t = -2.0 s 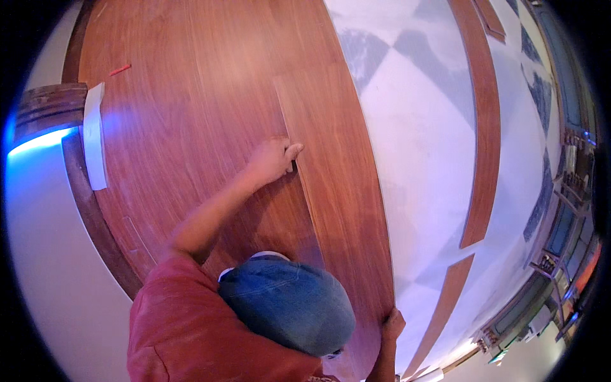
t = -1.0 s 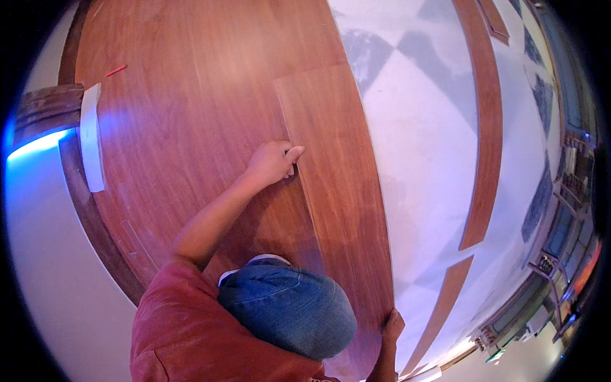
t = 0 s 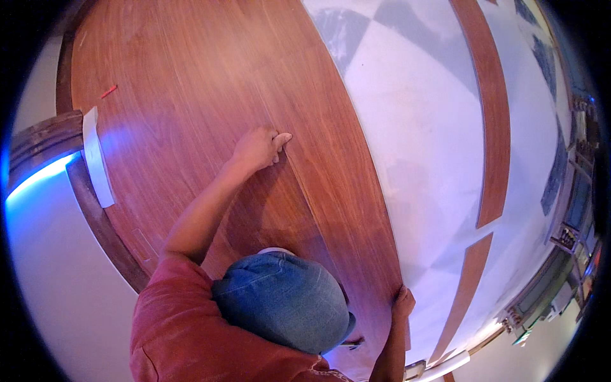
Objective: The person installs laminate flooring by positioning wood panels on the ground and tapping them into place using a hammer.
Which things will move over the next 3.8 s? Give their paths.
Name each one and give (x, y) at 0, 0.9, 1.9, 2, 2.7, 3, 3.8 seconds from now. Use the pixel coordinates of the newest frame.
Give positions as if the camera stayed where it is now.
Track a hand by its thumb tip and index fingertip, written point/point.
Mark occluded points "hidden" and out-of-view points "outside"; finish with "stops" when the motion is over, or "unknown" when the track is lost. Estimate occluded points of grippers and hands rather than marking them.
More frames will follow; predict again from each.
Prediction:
reddish-brown laminate plank: (350, 215) (342, 243) (359, 249) (359, 250) (367, 252) (367, 261) (373, 264)
claw hammer: (351, 344) (351, 344) (351, 344) (351, 344) (351, 344) (343, 341) (427, 323)
left hand: (288, 135)/(276, 149) (285, 126)/(270, 141) (359, 234)/(393, 233) (358, 235)/(394, 233) (364, 239)/(398, 232) (364, 242)/(399, 234) (367, 243)/(400, 237)
right hand: (404, 285)/(400, 293) (398, 272)/(395, 275) (393, 251)/(385, 249) (393, 250)/(385, 248) (404, 285)/(409, 281) (335, 336)/(332, 341) (422, 324)/(429, 318)

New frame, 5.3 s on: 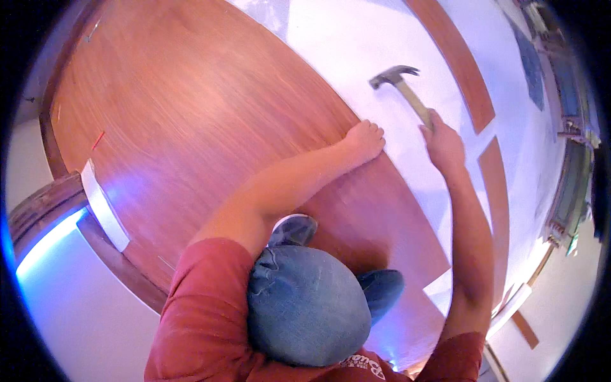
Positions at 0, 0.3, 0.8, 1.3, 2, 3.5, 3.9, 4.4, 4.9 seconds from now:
reddish-brown laminate plank: (334, 177) (351, 185) (340, 159) (341, 153) (342, 148) (343, 172) (354, 179) (344, 176) (339, 170)
claw hammer: (412, 100) (367, 78) (359, 74) (362, 69) (359, 75) (366, 236) stops
left hand: (365, 152)/(373, 142) (380, 153)/(379, 147) (382, 156)/(382, 152) (382, 158)/(386, 151) (384, 156)/(382, 153) (367, 144)/(365, 140) (358, 139)/(361, 125) (336, 115)/(342, 106) (336, 163)/(344, 141)
right hand: (423, 128)/(431, 113) (383, 104)/(389, 88) (379, 101)/(383, 85) (381, 98)/(387, 81) (378, 100)/(384, 84) (401, 226)/(407, 218) (425, 227)/(425, 225) (415, 217)/(416, 218) (418, 223)/(419, 224)

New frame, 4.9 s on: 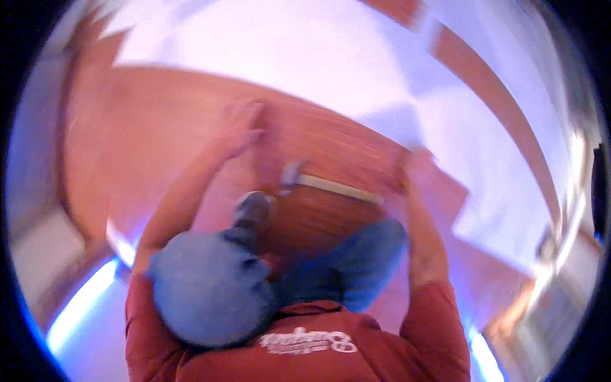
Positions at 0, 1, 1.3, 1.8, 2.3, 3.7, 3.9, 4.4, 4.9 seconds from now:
reddish-brown laminate plank: (301, 138) (221, 115) stops
claw hammer: (329, 186) (329, 186) (329, 186) (329, 186) (329, 186) (381, 166) (389, 171) (376, 195) (376, 233)
left hand: (259, 127)/(258, 107) (160, 68)/(154, 60) (161, 67)/(155, 60) (158, 68)/(153, 60) (160, 68)/(154, 60) (198, 208)/(198, 200) (176, 218)/(181, 214) (120, 251)/(127, 254) (131, 135)/(134, 147)
right hand: (410, 156)/(413, 158) (294, 120)/(279, 100) (230, 124)/(220, 114) (264, 119)/(254, 107) (237, 112)/(224, 103) (365, 141)/(370, 139) (383, 167)/(391, 164) (372, 194)/(382, 195) (403, 72)/(407, 76)

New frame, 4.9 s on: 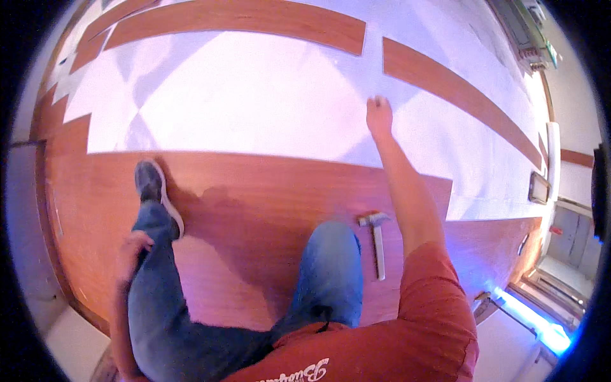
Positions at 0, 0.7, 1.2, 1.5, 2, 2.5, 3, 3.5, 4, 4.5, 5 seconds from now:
reddish-brown laminate plank: (234, 14) (233, 23) (178, 35) (180, 64) (173, 97) (187, 121) (174, 120) (164, 124) (154, 128) (144, 130) (142, 129)
left hand: (141, 238)/(147, 247) (142, 187)/(149, 194) (162, 66)/(169, 69) (158, 77)/(164, 73) (128, 132)/(140, 121) (121, 147)/(131, 144) (121, 144)/(128, 152) (119, 147)/(128, 155) (120, 148)/(129, 161) (116, 150)/(126, 163) (115, 151)/(126, 165)
right hand: (369, 100)/(372, 101) (387, 52)/(391, 59) (377, 104)/(376, 122) (356, 194)/(354, 199) (240, 114)/(267, 126) (264, 94)/(288, 100) (269, 79)/(291, 83) (276, 84)/(298, 89) (270, 87)/(295, 93) (279, 84)/(303, 91) (272, 84)/(298, 89)

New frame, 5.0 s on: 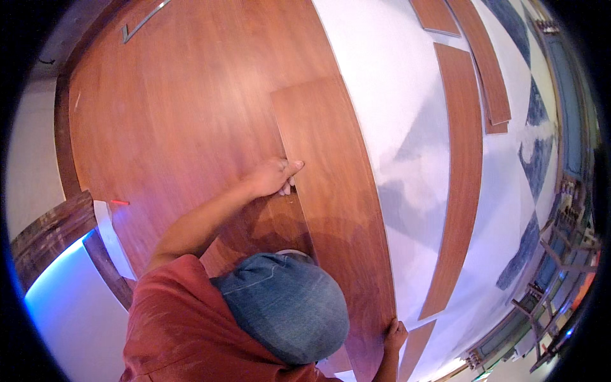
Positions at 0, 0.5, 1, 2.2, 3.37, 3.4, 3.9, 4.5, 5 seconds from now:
reddish-brown laminate plank: (344, 215) (342, 212) (334, 206) (328, 216) (345, 269) (349, 273) (352, 266) (361, 287) (360, 284)
left hand: (301, 162)/(287, 184) (306, 162)/(288, 179) (302, 98)/(291, 65) (294, 96)/(285, 65) (343, 235)/(377, 231) (347, 243)/(382, 246) (354, 246)/(380, 243) (354, 251)/(381, 245) (354, 260)/(381, 251)
right hand: (395, 318)/(392, 328) (390, 307)/(388, 317) (382, 292)/(379, 299) (377, 294)/(373, 300) (366, 278)/(363, 282) (366, 278)/(363, 282) (377, 265)/(374, 264) (387, 315)/(383, 313) (386, 315)/(381, 314)

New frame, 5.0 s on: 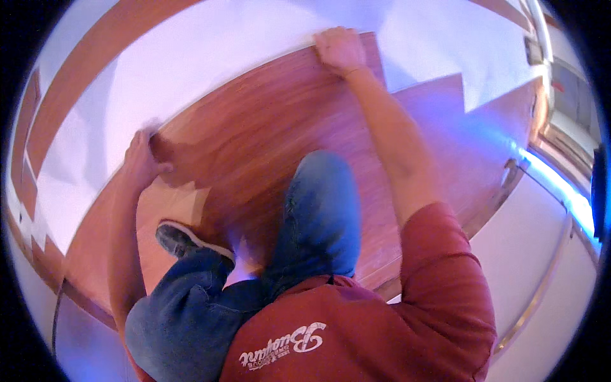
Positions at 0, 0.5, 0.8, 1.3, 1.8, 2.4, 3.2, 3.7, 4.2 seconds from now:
claw hammer: (413, 170) (413, 170) (413, 170) (413, 170) (409, 132) (272, 27) (287, 24) (375, 124) (369, 186)
left hand: (168, 168)/(153, 133) (181, 160)/(160, 126) (184, 162)/(162, 125) (182, 162)/(161, 124) (185, 159)/(164, 127) (188, 161)/(167, 126) (184, 162)/(163, 127) (182, 158)/(162, 124) (173, 164)/(156, 127)
right hand: (313, 40)/(323, 42) (323, 34)/(332, 38) (318, 38)/(329, 44) (418, 141)/(424, 128) (406, 135)/(416, 127) (297, 23)/(294, 15) (307, 15)/(308, 16) (372, 137)/(386, 118) (378, 157)/(394, 145)

